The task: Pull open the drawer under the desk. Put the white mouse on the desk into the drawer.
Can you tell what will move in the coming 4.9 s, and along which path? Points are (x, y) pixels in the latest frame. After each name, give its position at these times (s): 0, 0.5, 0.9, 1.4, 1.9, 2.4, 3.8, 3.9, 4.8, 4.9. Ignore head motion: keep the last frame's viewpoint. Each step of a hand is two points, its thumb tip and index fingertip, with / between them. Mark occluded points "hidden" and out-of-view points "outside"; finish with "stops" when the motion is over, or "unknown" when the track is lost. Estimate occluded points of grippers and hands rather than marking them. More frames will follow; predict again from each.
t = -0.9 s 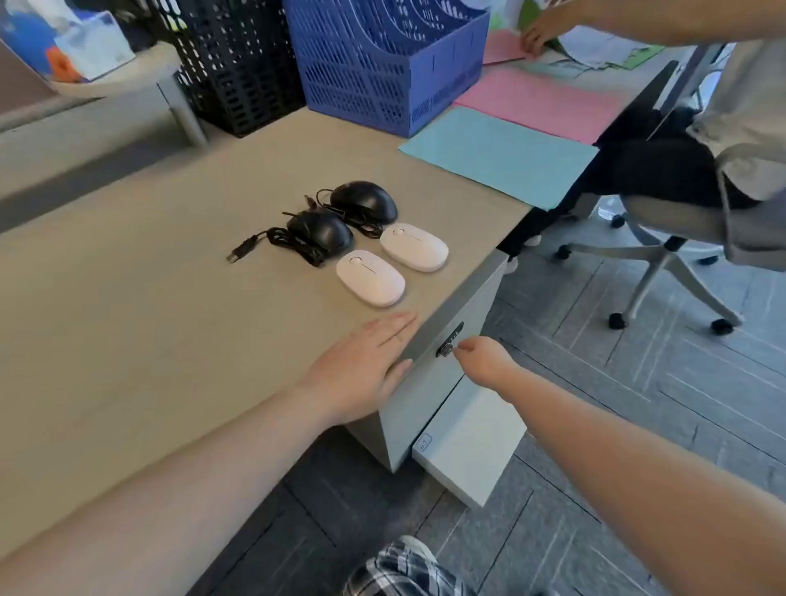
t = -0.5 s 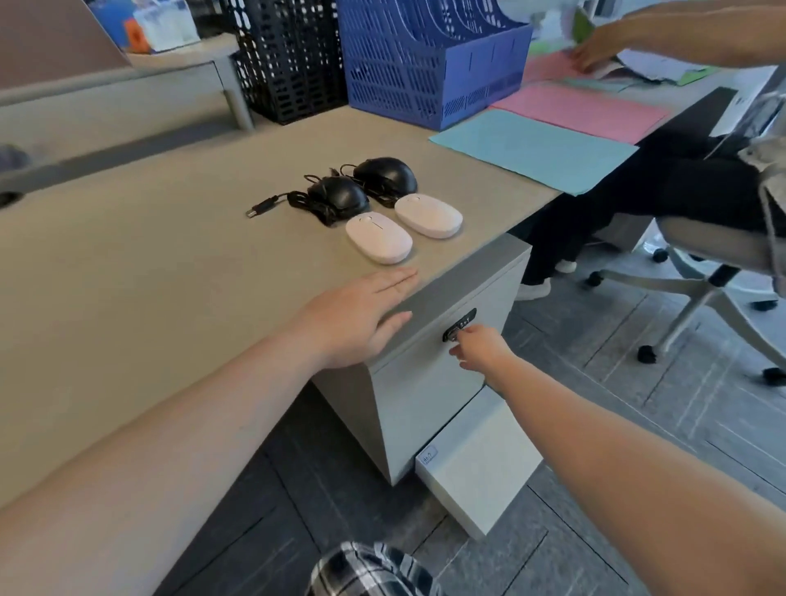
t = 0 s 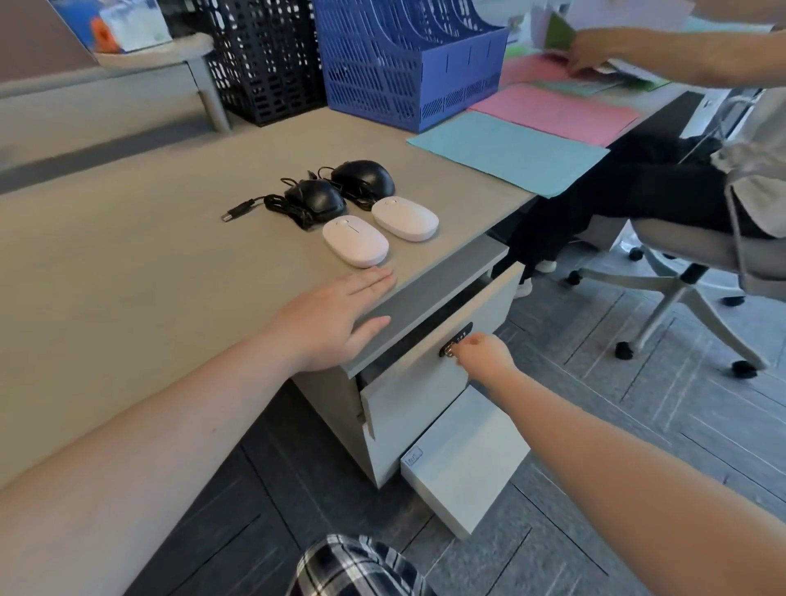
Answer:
light wooden drawer with lock: (438, 354) (439, 356) (463, 374) (490, 402) (498, 413) stops
white wireless mouse: (355, 241) (355, 241) (355, 241) (355, 241) (364, 242) (370, 236) hidden hidden (437, 368) (437, 368)
white wireless mouse: (405, 217) (405, 217) (405, 217) (405, 217) (405, 217) (396, 211) (470, 343) (468, 344) (464, 350) (464, 350)
left hand: (386, 315)/(396, 269) (382, 309)/(396, 268) (387, 311)/(392, 265) (389, 311)/(393, 267) (392, 264)/(366, 215) (404, 252)/(361, 217) (471, 381)/(429, 331) (469, 381)/(428, 327) (458, 295)/(452, 303) (457, 252)/(447, 268)
right hand: (463, 348)/(459, 353) (455, 319)/(455, 327) (509, 360)/(522, 376) (554, 391)/(586, 422) (482, 295)/(501, 317) (380, 218)/(402, 189) (464, 355)/(472, 323) (461, 357)/(469, 324) (492, 266)/(480, 260) (474, 232)/(462, 224)

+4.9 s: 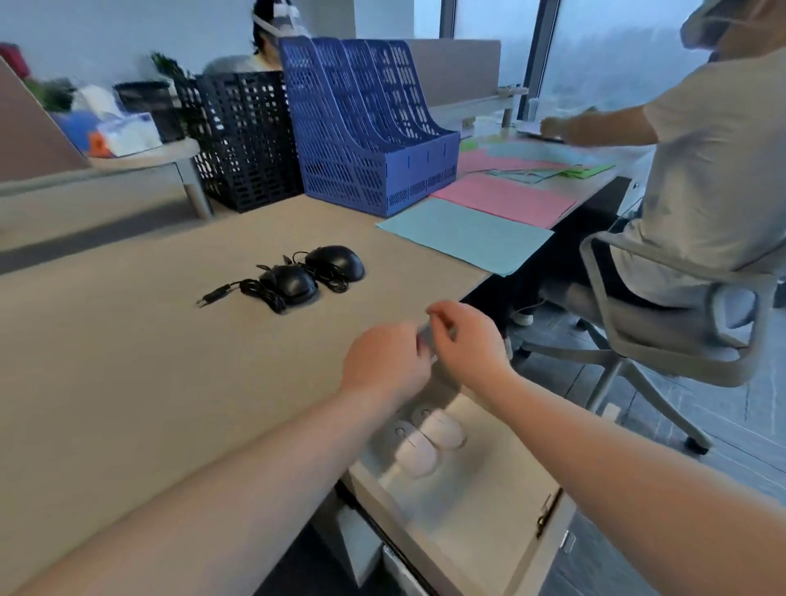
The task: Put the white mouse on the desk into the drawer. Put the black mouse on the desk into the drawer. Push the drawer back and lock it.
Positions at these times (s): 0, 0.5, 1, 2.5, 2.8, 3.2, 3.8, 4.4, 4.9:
light wooden drawer with lock: (479, 485) (479, 485) (479, 485) (479, 485) (479, 485) (479, 485) (479, 485) (462, 471) (423, 437)
black wired mouse: (287, 284) (298, 282) (280, 278) (456, 495) (460, 503) (461, 513) (484, 546) stops
black wired mouse: (334, 264) (332, 265) (328, 269) (490, 447) (483, 457) (482, 469) (492, 474) stops
left hand: (420, 335)/(412, 350) (330, 295)/(290, 255) (296, 293)/(305, 280) (467, 510)/(467, 473) (499, 542)/(474, 493) (500, 535)/(464, 484) (481, 479)/(452, 448) (405, 344)/(379, 307) (397, 326)/(369, 296)
right hand: (436, 314)/(426, 306) (333, 278)/(343, 244) (324, 282)/(333, 254) (488, 466)/(488, 438) (486, 481)/(483, 437) (493, 502)/(478, 449) (511, 445)/(505, 429) (551, 475)/(552, 457) (476, 389)/(469, 401)

